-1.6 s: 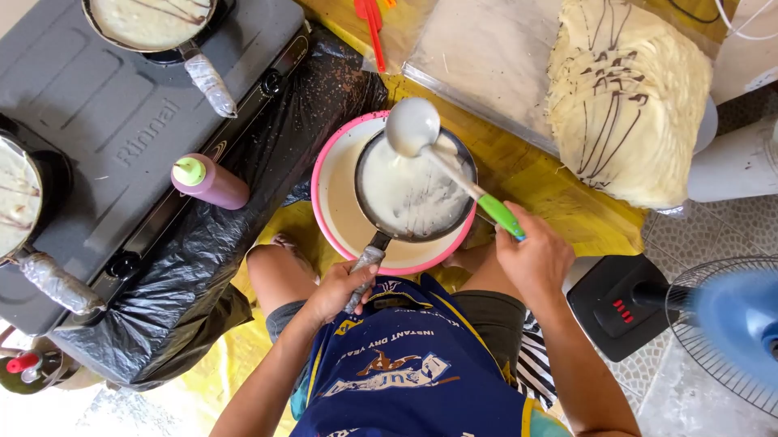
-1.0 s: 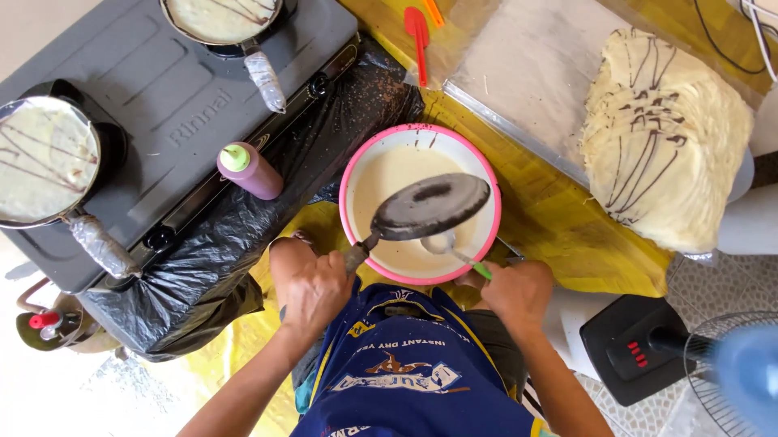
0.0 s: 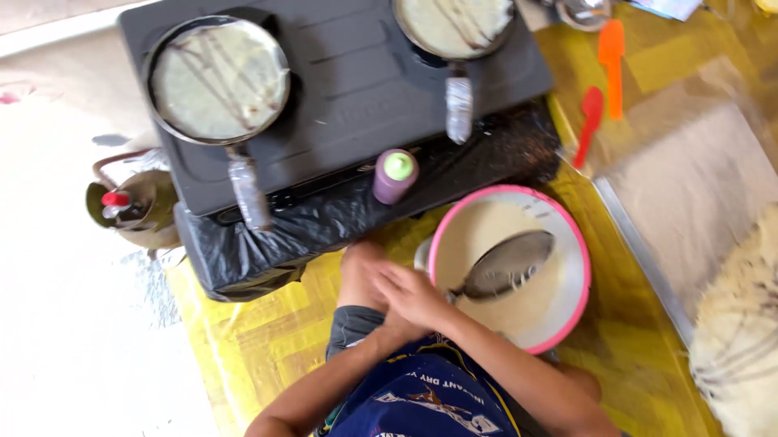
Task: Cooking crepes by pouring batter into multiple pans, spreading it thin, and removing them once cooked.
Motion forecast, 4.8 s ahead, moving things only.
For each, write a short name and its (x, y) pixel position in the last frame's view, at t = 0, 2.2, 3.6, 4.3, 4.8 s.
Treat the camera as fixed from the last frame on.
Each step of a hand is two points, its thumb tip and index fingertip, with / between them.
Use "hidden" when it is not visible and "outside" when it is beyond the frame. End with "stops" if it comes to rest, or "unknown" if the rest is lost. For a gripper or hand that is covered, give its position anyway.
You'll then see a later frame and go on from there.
frying pan with foil-wrapped handle: (506, 265) hidden (217, 82) stops
frying pan with foil-wrapped handle: (219, 80) outside (286, 178) (527, 292) (450, 228)
purple squeeze bottle with green cap: (395, 176) (395, 176) (406, 176) (578, 378) (571, 265)
right hand: (371, 277)/(368, 262) outside (383, 187)/(422, 159) (557, 381)/(579, 354) (542, 259)/(581, 239)

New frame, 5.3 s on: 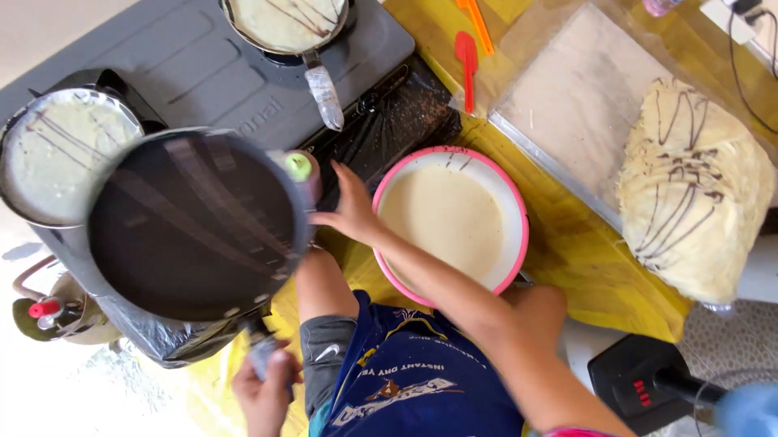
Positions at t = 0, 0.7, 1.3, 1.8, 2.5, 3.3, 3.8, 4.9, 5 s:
frying pan with foil-wrapped handle: (197, 226) (425, 213) (436, 205) (414, 198) (452, 235) (487, 234) (434, 207) (431, 213) (424, 223)
ladle with green handle: (511, 287) (527, 253) (507, 248) (509, 215) (501, 240) (534, 228) (537, 252) (498, 306) (498, 306)
left hand: (281, 353)/(287, 345) (387, 288)/(360, 296) (400, 265)/(391, 283) (393, 283)/(400, 301) (420, 271)/(410, 291) (434, 315)/(427, 327) (394, 289)/(363, 291) (397, 281)/(378, 286) (406, 287)/(394, 300)
right hand: (313, 219)/(338, 166) (557, 278)/(560, 278) (548, 297)/(552, 274) (554, 274)/(558, 251) (528, 291)/(537, 270) (557, 289)/(573, 269) (557, 305)/(566, 290) (508, 244)/(510, 253) (457, 191)/(451, 170)

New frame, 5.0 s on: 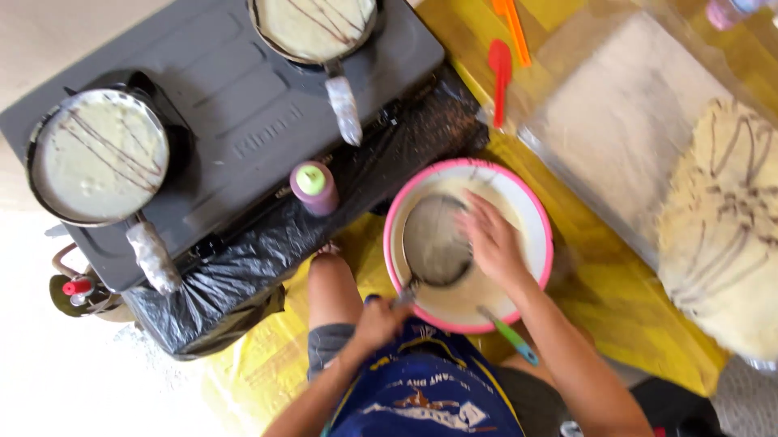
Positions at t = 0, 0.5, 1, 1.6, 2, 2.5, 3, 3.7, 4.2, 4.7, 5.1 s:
frying pan with foil-wrapped handle: (438, 240) (411, 92) (329, 3) (312, 58) stops
frying pan with foil-wrapped handle: (314, 19) outside (603, 152) (775, 156) outside (349, 151) (196, 240) (480, 277) (451, 252) (131, 240) (395, 227)
ladle with green handle: (507, 335) (507, 335) (507, 335) (507, 335) (507, 335) (507, 335) (507, 335) (507, 335) (507, 335) (507, 335) (492, 316)
purple squeeze bottle with green cap: (314, 188) (314, 188) (314, 188) (314, 188) (314, 188) (316, 186) (319, 184) (528, 341) (547, 295) (320, 182) (320, 182)
left hand: (412, 306)/(399, 317) (398, 193)/(399, 215) (334, 77)/(356, 95) (386, 252)/(416, 281) (418, 280)/(435, 289) (439, 308)/(427, 280) (270, 357)/(265, 364) (436, 343)/(426, 356) (407, 332)/(404, 346) (252, 360)/(259, 361) (368, 329)/(355, 347)
right hand: (469, 220)/(467, 196) (391, 59)/(373, 64) (637, 275)/(602, 246) (774, 249)/outside outside (447, 263)/(416, 290) (305, 202)/(334, 160) (504, 346)/(523, 308) (515, 290)/(550, 257) (306, 210)/(333, 162) (503, 317)/(503, 317)

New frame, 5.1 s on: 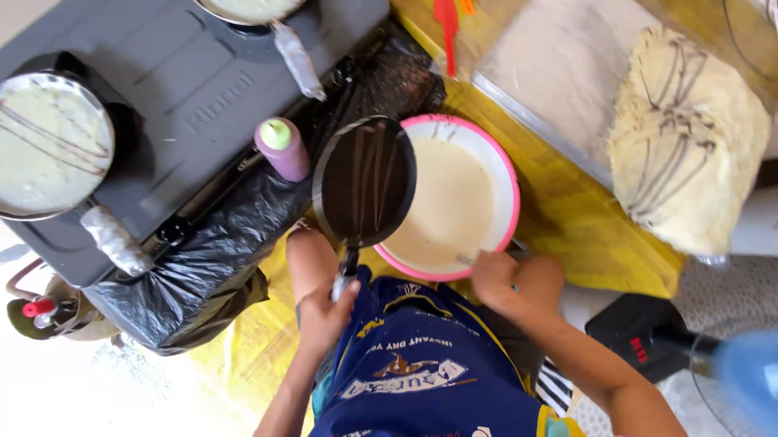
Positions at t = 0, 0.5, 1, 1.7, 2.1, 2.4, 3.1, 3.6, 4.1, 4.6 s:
frying pan with foil-wrapped handle: (365, 181) (411, 180) (428, 186) (396, 151) (450, 185) (456, 200) (427, 190) (443, 204) (452, 198) (432, 200)
ladle with green handle: (472, 262) (527, 224) (497, 216) (487, 188) (486, 202) (491, 201) (524, 213) (482, 259) (479, 270) (484, 273)
left hand: (355, 286)/(344, 306) (377, 255)/(350, 265) (394, 241)/(387, 260) (394, 252)/(400, 265) (414, 237)/(416, 262) (423, 259)/(412, 275) (401, 259)/(377, 273) (377, 261)/(367, 267) (378, 257)/(376, 260) (373, 255)/(371, 263)
right hand: (483, 263)/(483, 263) (561, 243)/(562, 249) (541, 264)/(542, 239) (550, 243)/(544, 219) (523, 255)/(530, 230) (523, 252)/(531, 230) (551, 262)/(557, 245) (504, 286)/(499, 270) (477, 282)/(490, 274) (181, 261)/(185, 239)

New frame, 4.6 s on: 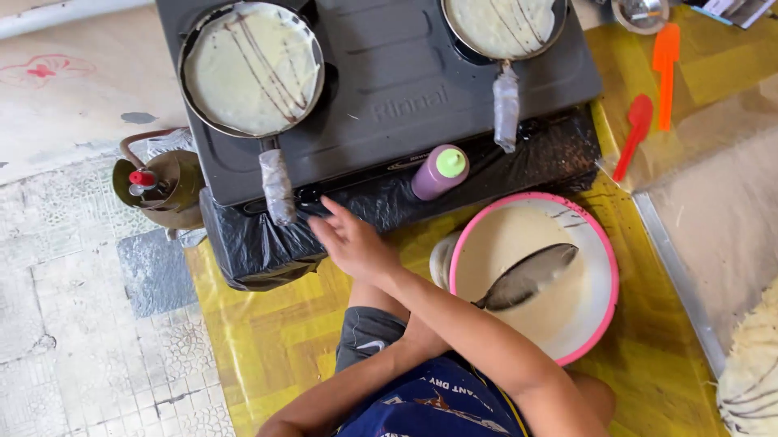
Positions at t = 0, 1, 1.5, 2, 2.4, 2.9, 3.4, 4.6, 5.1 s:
frying pan with foil-wrapped handle: (250, 69) (590, 210) outside outside outside (421, 136) (311, 192) (524, 278) (241, 167)
frying pan with foil-wrapped handle: (530, 277) (258, 68) (259, 71) (261, 74) stops
purple squeeze bottle with green cap: (440, 172) (440, 172) (440, 172) (440, 172) (440, 172) (435, 171) (430, 171) (649, 378) (436, 172)
left hand: (445, 294)/(440, 300) (274, 160)/(292, 177) unknown
right hand: (313, 225)/(319, 203) (620, 383)/(588, 349) outside outside outside (521, 303)/(486, 294) (406, 186)/(450, 154) (616, 346)/(655, 339) (414, 193)/(459, 159)

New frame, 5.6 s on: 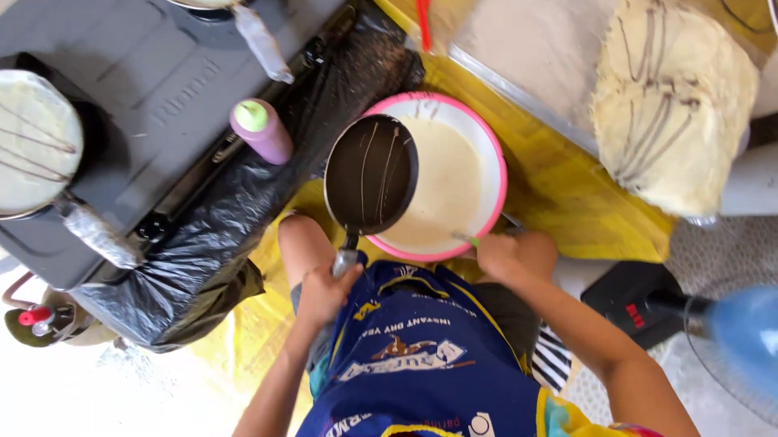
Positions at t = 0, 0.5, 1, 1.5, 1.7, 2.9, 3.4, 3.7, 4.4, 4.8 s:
frying pan with foil-wrapped handle: (371, 175) (398, 167) (409, 157) (395, 158) (395, 128) (467, 183) (417, 183) (427, 173) (428, 177) (397, 180)
ladle with green handle: (469, 239) (513, 198) (471, 183) (474, 146) (478, 174) (488, 169) (509, 182) (476, 232) (465, 247) (475, 250)
left hand: (361, 266)/(344, 287) (364, 236)/(331, 244) (379, 221)/(370, 239) (376, 238)/(381, 255) (397, 230)/(398, 242) (419, 259)/(410, 272) (381, 250)/(363, 259) (366, 245)/(339, 250) (367, 233)/(350, 243) (386, 243)/(372, 257)
right hand: (482, 247)/(488, 247) (554, 222)/(560, 217) (524, 229)/(523, 205) (529, 204)/(529, 179) (544, 227)/(537, 204) (524, 229)/(537, 205) (537, 233)/(546, 216) (498, 259)/(498, 247) (472, 249)/(477, 252) (309, 60)/(316, 58)

